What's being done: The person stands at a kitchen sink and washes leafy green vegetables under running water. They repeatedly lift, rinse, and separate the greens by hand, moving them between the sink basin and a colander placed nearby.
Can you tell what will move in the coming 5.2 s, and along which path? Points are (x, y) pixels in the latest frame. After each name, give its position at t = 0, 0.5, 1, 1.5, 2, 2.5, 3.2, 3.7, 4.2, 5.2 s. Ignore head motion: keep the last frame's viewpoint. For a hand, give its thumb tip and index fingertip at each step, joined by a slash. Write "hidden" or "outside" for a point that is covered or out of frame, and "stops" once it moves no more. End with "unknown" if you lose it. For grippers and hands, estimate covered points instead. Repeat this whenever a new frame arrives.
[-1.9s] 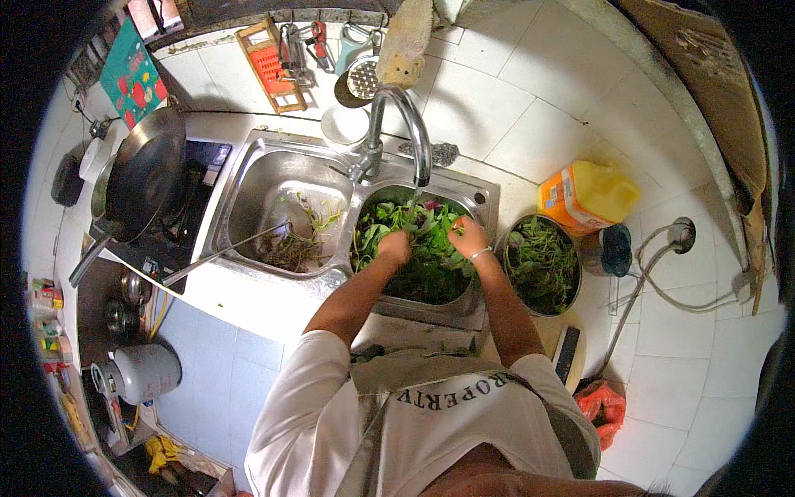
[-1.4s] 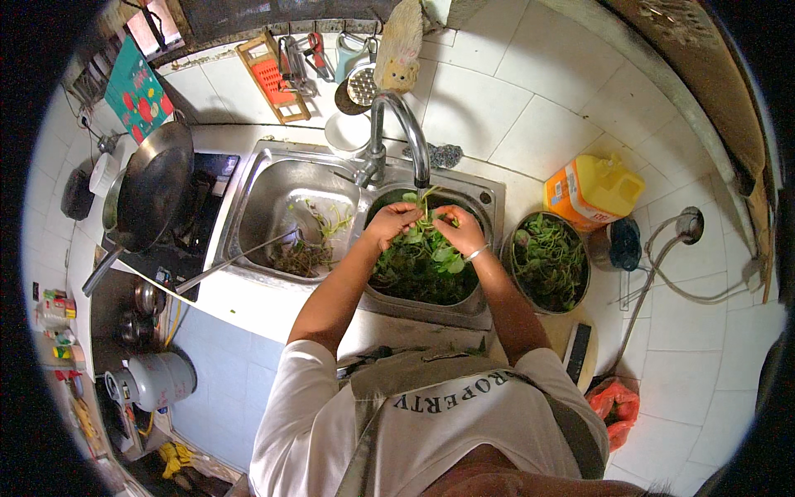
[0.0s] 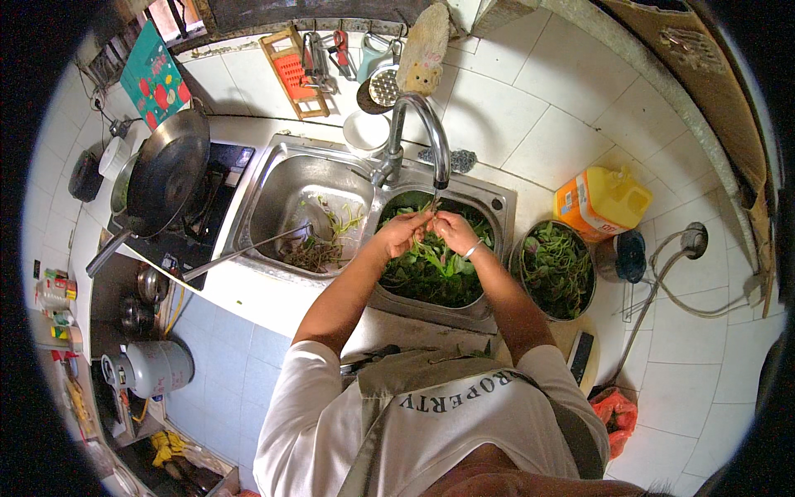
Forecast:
bunch of leafy greens: (431, 248) (441, 239) (430, 249) (433, 244) (434, 259) (434, 252) (413, 246) (516, 238) (554, 258) (554, 258)
bunch of leafy greens: hidden hidden hidden hidden hidden hidden hidden hidden (410, 245) (424, 235)
left hand: (426, 210)/(430, 219) (416, 198)/(424, 205) (401, 200)/(408, 202) (414, 206)/(413, 203) (424, 221)/(416, 212) (425, 210)/(427, 216) (391, 189)/(391, 205) (341, 230)/(324, 212) (406, 282)/(405, 265) (427, 248)/(422, 248)
right hand: (438, 222)/(433, 228) (463, 208)/(460, 215) (433, 221)/(432, 224) (436, 213)/(433, 219) (430, 231)/(431, 229) (423, 221)/(422, 220) (419, 209)/(422, 219) (524, 216)/(526, 217) (577, 244)/(596, 244) (443, 230)/(445, 229)

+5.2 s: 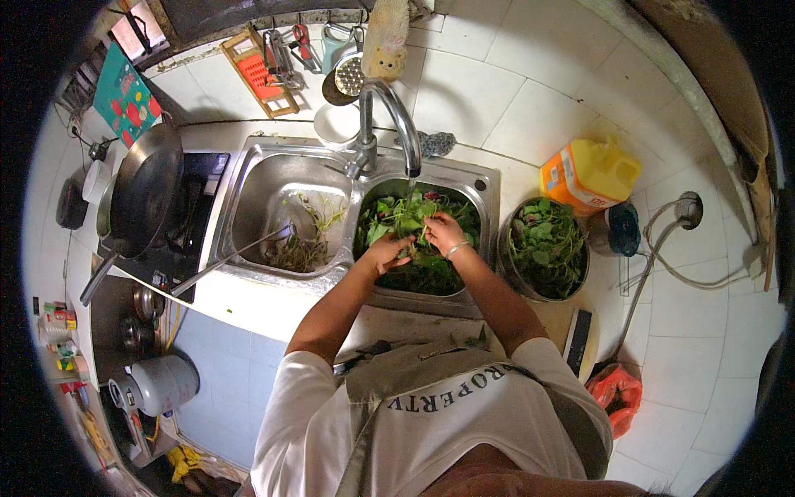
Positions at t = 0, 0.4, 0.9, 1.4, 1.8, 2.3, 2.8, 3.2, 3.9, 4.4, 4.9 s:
bunch of leafy greens: (407, 224) (412, 218) (413, 221) (422, 238) (432, 234) (418, 241) (422, 240) (422, 239) (423, 228) (416, 245) (415, 245)
left hand: (411, 237)/(406, 237) (408, 239)/(409, 222) (391, 221)/(398, 220) (410, 211)/(409, 207) (389, 199)/(391, 204) (404, 228)/(412, 213) (408, 220)/(410, 219) (412, 223)/(411, 224) (400, 205)/(406, 209) (401, 211)/(406, 215) (405, 217)/(407, 212)
right hand: (426, 216)/(428, 216) (427, 214)/(426, 212) (434, 203)/(433, 206) (414, 212)/(420, 210) (435, 200)/(438, 209) (421, 229)/(423, 223) (421, 220)/(423, 219) (416, 221)/(420, 222) (432, 201)/(438, 195) (410, 227)/(410, 231) (405, 215)/(408, 223)

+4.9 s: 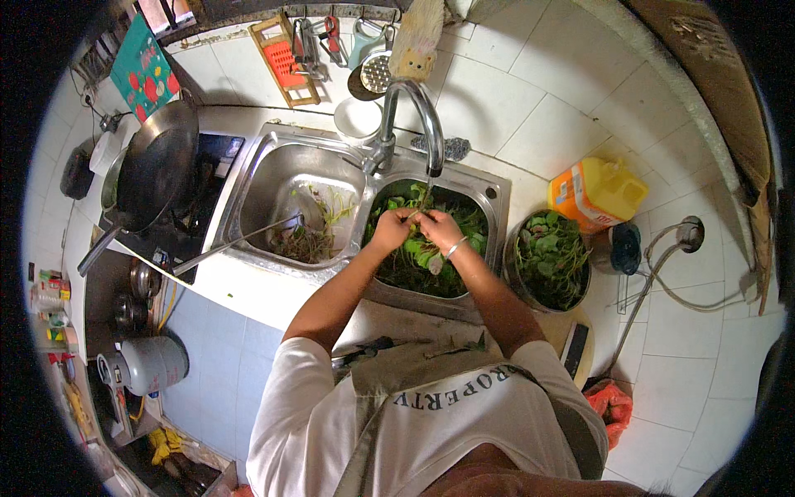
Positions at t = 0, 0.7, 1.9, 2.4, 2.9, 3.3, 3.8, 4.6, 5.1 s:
bunch of leafy greens: (424, 246) (444, 237) (426, 224) (429, 241) (426, 233) (426, 248) (425, 250) (429, 255) (401, 231)
left hand: (416, 217)/(418, 213) (348, 227)/(344, 211) (509, 305)/(515, 294) (553, 353)/(562, 343) (574, 380)/(584, 372) (418, 225)/(421, 215) (420, 233)/(413, 232) (367, 210)/(361, 209) (412, 264)/(398, 250)
right hand: (416, 216)/(418, 224) (451, 225)/(452, 231) (435, 218)/(436, 211) (437, 254)/(440, 250) (428, 231)/(434, 228) (436, 238)/(433, 232) (428, 233)/(430, 228) (421, 236)/(427, 240) (409, 198)/(409, 213)

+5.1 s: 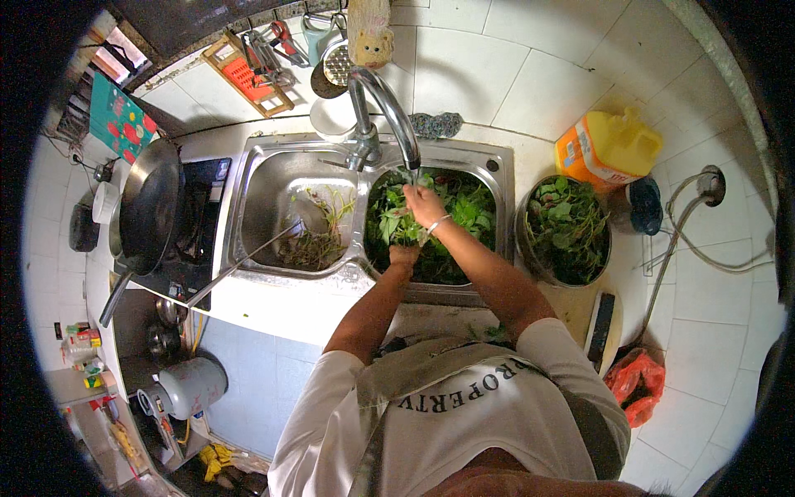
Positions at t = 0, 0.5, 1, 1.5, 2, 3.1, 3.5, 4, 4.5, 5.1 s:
bunch of leafy greens: (405, 220) (442, 229) (443, 220) (428, 219) (427, 227) (440, 236) (433, 231) (459, 215) (477, 215) (462, 221)
left hand: (423, 250)/(407, 238) (408, 218)/(413, 224) (424, 200)/(417, 196) (419, 201)/(425, 212) (425, 218)/(421, 218) (416, 210)/(420, 218) (424, 208)/(421, 222) (354, 192)/(354, 199) (407, 268)/(406, 247) (403, 197)/(406, 194)
right hand: (403, 187)/(408, 202) (478, 199)/(479, 216) (456, 214)/(462, 208) (436, 213)/(436, 206) (435, 226)/(438, 218) (445, 213)/(446, 202) (429, 216)/(428, 209) (479, 180)/(474, 183) (507, 190)/(499, 196) (493, 210)/(491, 198)

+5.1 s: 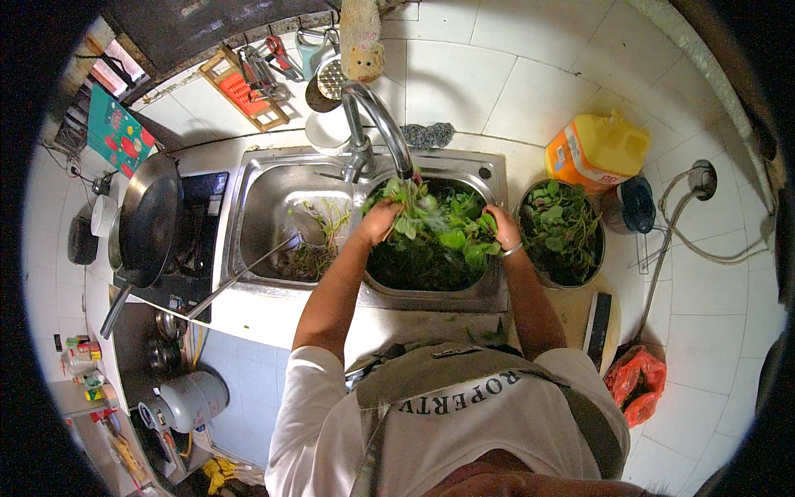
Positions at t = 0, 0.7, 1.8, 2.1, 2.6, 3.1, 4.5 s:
bunch of leafy greens: (457, 229) (462, 236) (427, 233) (422, 235) (424, 236) (426, 248) (425, 250)
left hand: (399, 206)/(401, 204) (401, 256)/(390, 252) (415, 211)/(415, 218) (410, 205)/(414, 210) (405, 226)/(406, 225) (387, 228)/(387, 225) (412, 241)/(409, 236)
right hand: (488, 217)/(485, 205) (465, 225)/(468, 218) (425, 224)/(429, 213) (419, 202)/(419, 204) (421, 221)/(414, 211) (410, 234)/(416, 231) (427, 252)/(427, 248)

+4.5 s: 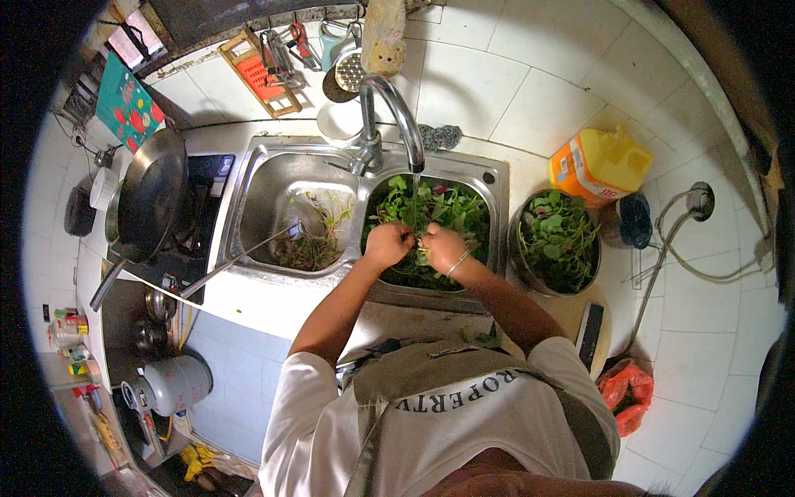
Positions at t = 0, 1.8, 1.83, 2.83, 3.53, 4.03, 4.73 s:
left hand: (413, 239)/(410, 234) (413, 230)/(414, 233) (413, 231)/(414, 233) (412, 232)/(416, 230) (395, 208)/(392, 211) (393, 194)/(404, 198) (407, 231)/(408, 229)
right hand: (426, 251)/(427, 247) (434, 228)/(436, 221) (433, 230)/(435, 223) (423, 234)/(425, 216) (421, 239)/(427, 237) (402, 243)/(407, 239) (429, 232)/(434, 224)

